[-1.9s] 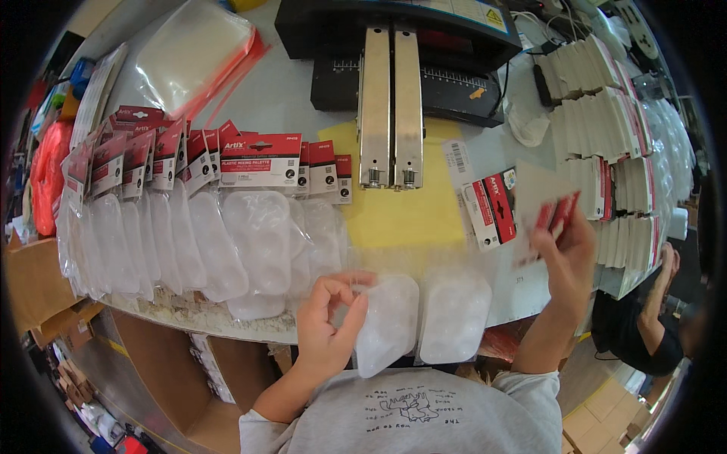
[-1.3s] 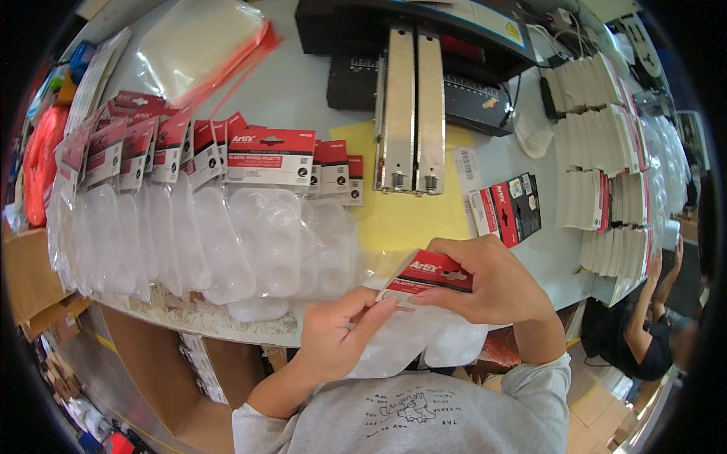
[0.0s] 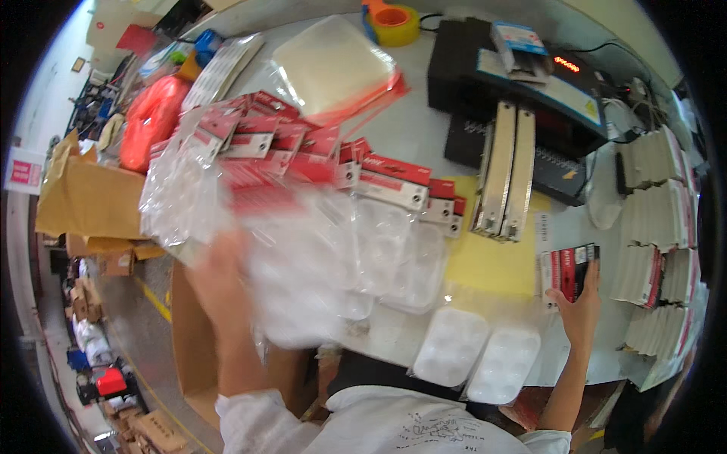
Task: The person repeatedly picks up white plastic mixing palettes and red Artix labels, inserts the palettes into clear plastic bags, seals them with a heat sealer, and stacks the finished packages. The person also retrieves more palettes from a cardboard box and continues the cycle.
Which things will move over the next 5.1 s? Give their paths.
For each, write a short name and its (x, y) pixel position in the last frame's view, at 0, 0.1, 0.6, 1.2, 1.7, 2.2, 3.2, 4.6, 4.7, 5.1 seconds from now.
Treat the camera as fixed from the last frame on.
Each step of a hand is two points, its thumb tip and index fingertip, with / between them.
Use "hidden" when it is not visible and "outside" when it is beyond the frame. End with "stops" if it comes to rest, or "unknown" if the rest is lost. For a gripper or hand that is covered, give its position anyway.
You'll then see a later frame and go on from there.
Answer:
bagged white mixing palette: (298, 278) (220, 208) (236, 188) stops
red Artix header card: (267, 199) (200, 134) (227, 124) stops
bagged white mixing palette: (451, 344) (451, 344) (451, 344) (449, 349) (449, 349) (448, 340) (451, 344) (457, 315) (458, 296) (457, 298)
red Artix header card: (571, 270) (571, 270) (573, 276) (501, 283) (496, 306) (502, 286) (507, 299) (472, 238) (475, 219) (477, 220)
left hand: (245, 219)/(262, 229) (178, 166)/(181, 181) (441, 314)/(428, 305) (447, 309)/(451, 303) (438, 309)/(447, 289) (444, 305)/(435, 293) (459, 315)/(463, 303) (438, 251)/(440, 267) (440, 232)/(444, 248) (443, 229)/(448, 245)
right hand: (555, 283)/(593, 256) (548, 289)/(591, 260) (557, 284)/(584, 267) (493, 297)/(503, 277) (489, 323)/(505, 286) (494, 299)/(508, 284) (497, 312)/(510, 299) (510, 270)/(502, 278) (512, 253)/(505, 259) (512, 252)/(506, 257)

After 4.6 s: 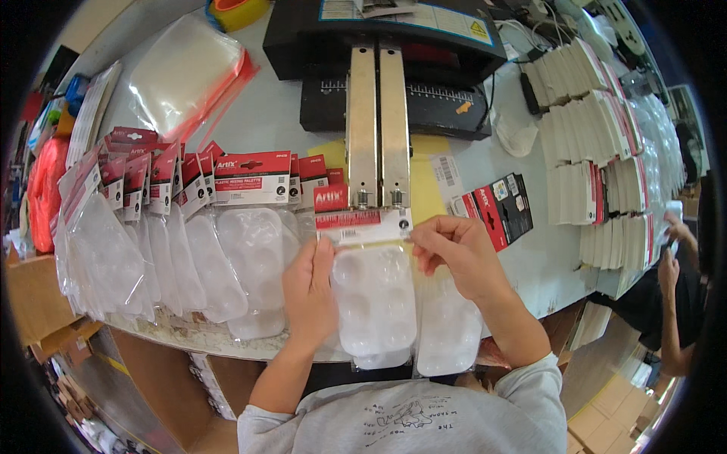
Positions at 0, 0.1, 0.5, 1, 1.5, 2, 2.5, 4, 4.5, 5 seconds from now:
bagged white mixing palette: (375, 299) (369, 278) (369, 278) (367, 271) (81, 277) hidden hidden hidden hidden hidden
red Artix header card: (361, 212) (359, 189) (363, 189) (362, 185) (50, 202) hidden hidden hidden hidden hidden
bagged white mixing palette: hidden (351, 347) (351, 347) (351, 347) (351, 347) (360, 312) (393, 352) (364, 276) (290, 324) (144, 246)
red Artix header card: hidden hidden hidden hidden (495, 199) (492, 214) (437, 290) (360, 188) (292, 234) (129, 165)
left hand: (326, 239)/(338, 253) (321, 217)/(335, 230) (326, 212)/(340, 225) (324, 208)/(337, 222) (36, 240)/(47, 241) (419, 305)/(403, 301) (393, 319)/(398, 317) (316, 209)/(325, 225) (233, 245)/(244, 245) (345, 319)/(326, 313)
right hand: (417, 236)/(411, 245) (415, 215)/(408, 222) (415, 213)/(410, 219) (415, 213)/(410, 216) (470, 226)/(515, 182) (477, 224)/(506, 195) (424, 306)/(441, 280) (409, 214)/(401, 219) (471, 206)/(513, 176) (469, 227)/(506, 196)

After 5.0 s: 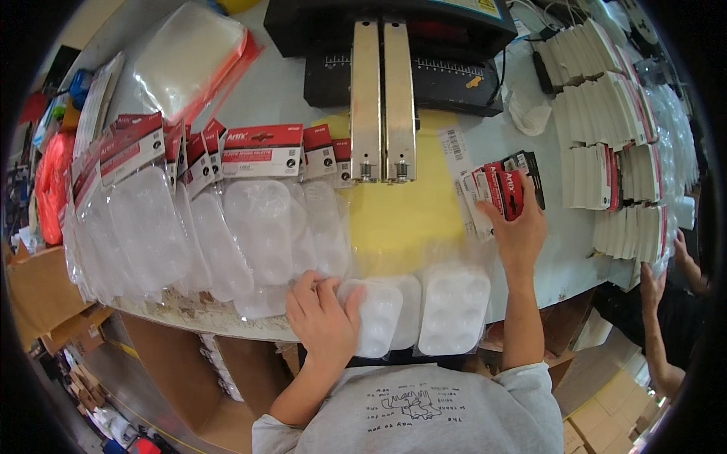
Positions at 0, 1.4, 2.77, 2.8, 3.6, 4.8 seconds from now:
bagged white mixing palette: (373, 318) (374, 314) (207, 215) stops
red Artix header card: (503, 193) (374, 236) (191, 125) stops
bagged white mixing palette: hidden hidden (401, 313) (403, 313) (390, 322) (374, 250)
red Artix header card: hidden (499, 198) (507, 191) (506, 190) (421, 246) (367, 163)
left hand: (352, 299)/(333, 293) (328, 267)/(340, 276) (411, 291)/(388, 277) (415, 288)/(392, 275) (386, 284)/(395, 277) (321, 184)/(331, 204)
right hand: (480, 206)/(518, 175) (432, 266)/(428, 273) (485, 203)/(521, 172) (485, 203)/(520, 172) (425, 264)/(440, 242) (422, 188)/(417, 197)

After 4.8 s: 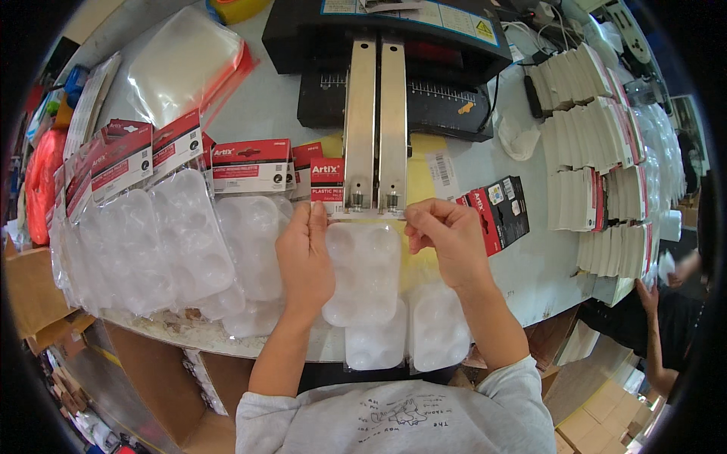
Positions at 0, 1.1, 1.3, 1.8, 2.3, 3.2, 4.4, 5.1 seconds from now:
bagged white mixing palette: (362, 274) (143, 248) stops
red Artix header card: (358, 188) (141, 156) stops
bagged white mixing palette: (376, 340) (382, 328) (413, 339) (385, 344) (370, 338) (90, 273) (93, 251) (93, 251)
red Artix header card: (483, 219) (505, 221) (477, 276) (418, 284) (365, 262) (55, 196) (86, 168) (86, 168)
bagged white mixing palette: hidden hidden hidden hidden hidden (376, 330) (403, 335) (393, 346)
red Artix header card: hidden hidden hidden hidden (489, 221) (489, 221) (432, 272) (419, 283)
left hand: (311, 207)/(320, 226) (414, 297)/(405, 290) (389, 313)/(389, 305) (367, 303)/(369, 306) (321, 281)/(329, 289) (50, 237)/(57, 230) (383, 306)/(383, 298) (378, 302)/(374, 310)
right hand: (410, 213)/(405, 221) (489, 232)/(509, 203) (478, 292)/(482, 250) (418, 296)/(430, 270) (417, 287)/(416, 292) (459, 233)/(513, 192) (427, 296)/(435, 263) (408, 300)/(422, 269)

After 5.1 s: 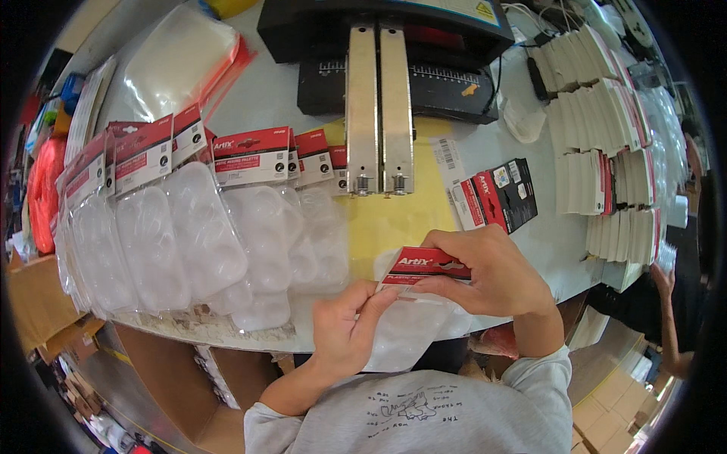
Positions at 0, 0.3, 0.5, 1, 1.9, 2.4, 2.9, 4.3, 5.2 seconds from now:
bagged white mixing palette: (403, 335) (373, 318) (373, 319) (370, 259) (153, 249) stops
red Artix header card: (428, 270) (374, 241) (371, 242) (362, 174) (149, 154) stops
bagged white mixing palette: hidden hidden hidden (414, 295) (414, 295) (405, 299) (394, 321) (369, 258) (85, 245)
red Artix header card: hidden hidden (489, 204) (489, 204) (500, 197) (547, 229) (408, 267) (355, 172) (72, 172)
bagged white mixing palette: hidden hidden hidden (384, 338) (384, 338) (384, 338) (384, 338) (384, 338) (386, 321)
left hand: (387, 291)/(383, 299) (328, 269)/(341, 276) (326, 272)/(338, 280) (318, 194)/(329, 209) (377, 280)/(351, 265) (385, 271)/(376, 263) (378, 292)/(382, 288) (319, 198)/(327, 211) (371, 301)/(344, 292)
right hand: (418, 287)/(430, 256) (428, 269)/(430, 264) (430, 274)/(427, 278) (416, 202)/(407, 207) (467, 217)/(518, 178) (511, 229)/(523, 193) (420, 279)/(426, 253) (421, 199)/(412, 204) (480, 215)/(512, 185)

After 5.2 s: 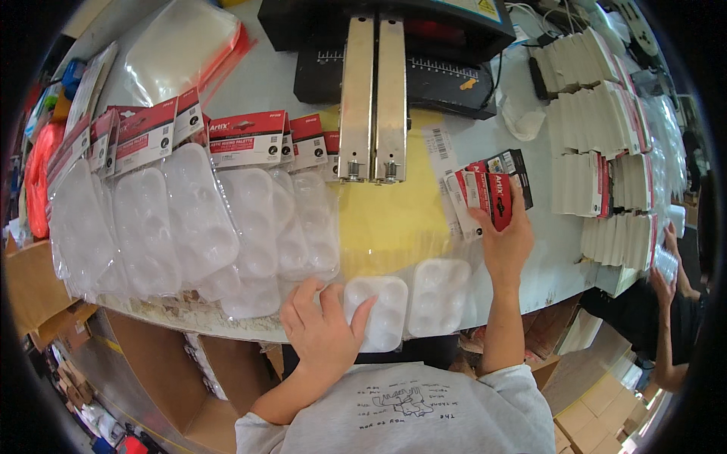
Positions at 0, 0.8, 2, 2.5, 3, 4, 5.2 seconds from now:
bagged white mixing palette: (375, 313) (381, 330) (358, 322) (354, 250) (356, 255) hidden hidden
red Artix header card: (492, 201) (415, 267) (361, 243) (347, 163) (353, 164) hidden hidden
packaged palette with red header: hidden hidden (308, 137) (308, 137) (308, 137) (345, 175) (282, 164)
left hand: (361, 293)/(333, 283) (375, 294)/(378, 288) (316, 263)/(323, 271) (312, 184)/(320, 204) (320, 186)/(325, 205) (213, 209)/(176, 187) (292, 286)/(272, 265)
right hand: (474, 211)/(508, 183) (416, 291)/(422, 257) (414, 268)/(410, 279) (406, 191)/(397, 202) (410, 191)/(401, 201) (344, 227)/(395, 177) (515, 234)/(544, 215)

